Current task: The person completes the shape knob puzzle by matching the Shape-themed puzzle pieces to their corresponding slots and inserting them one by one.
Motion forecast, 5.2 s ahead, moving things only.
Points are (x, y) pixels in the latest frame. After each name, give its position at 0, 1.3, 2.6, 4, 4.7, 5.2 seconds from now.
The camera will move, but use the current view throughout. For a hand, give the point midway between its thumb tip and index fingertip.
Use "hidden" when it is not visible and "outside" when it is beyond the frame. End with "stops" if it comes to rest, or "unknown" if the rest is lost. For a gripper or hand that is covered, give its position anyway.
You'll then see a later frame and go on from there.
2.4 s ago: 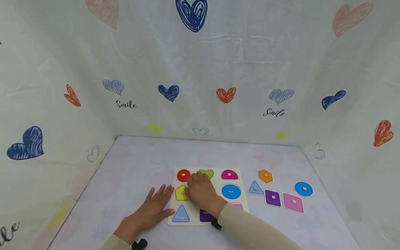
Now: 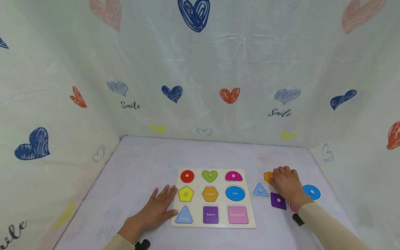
orange hexagon puzzle piece: (270, 178) (265, 175) (233, 178) (209, 192) stops
right hand: (274, 179) (268, 175) (236, 179) (211, 192) stops

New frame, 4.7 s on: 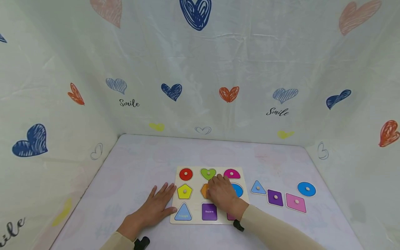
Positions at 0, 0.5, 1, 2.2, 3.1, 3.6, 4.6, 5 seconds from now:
right hand: (208, 191) (208, 191) (207, 191) (208, 191) (219, 185) (239, 178) (293, 183) (310, 191)

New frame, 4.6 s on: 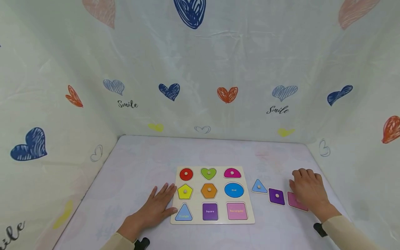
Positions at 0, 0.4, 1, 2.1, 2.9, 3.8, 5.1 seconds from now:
blue oval puzzle piece: (307, 187) (307, 186) (307, 187) (302, 183) (283, 175) (255, 179) (233, 189)
right hand: (295, 181) (311, 189) (314, 192) (308, 187) (289, 178) (258, 181) (234, 190)

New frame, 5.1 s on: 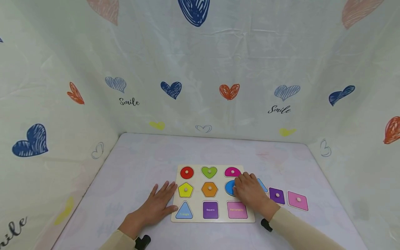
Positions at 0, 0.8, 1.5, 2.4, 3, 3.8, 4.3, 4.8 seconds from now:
right hand: (235, 189) (234, 190) (234, 190) (234, 190) (234, 190) (234, 190) (239, 188) (255, 185)

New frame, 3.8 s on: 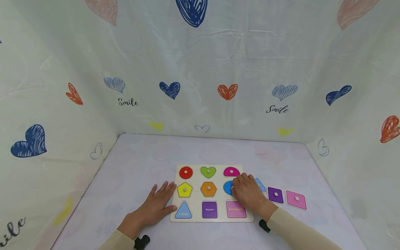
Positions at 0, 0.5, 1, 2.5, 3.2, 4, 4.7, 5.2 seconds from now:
light blue triangle puzzle piece: (260, 185) hidden hidden (257, 185) (255, 181) (240, 178) (217, 185) (199, 195)
right hand: (233, 190) (238, 188) (254, 184) (260, 187) (258, 182) (242, 180) (220, 187) (199, 196)

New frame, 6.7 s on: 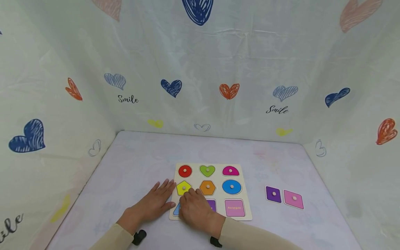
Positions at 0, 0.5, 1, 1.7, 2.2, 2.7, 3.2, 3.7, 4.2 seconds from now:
right hand: (179, 208) (179, 208) (179, 209) (179, 209) (178, 207) (188, 197) (207, 187) (230, 180) (252, 182)

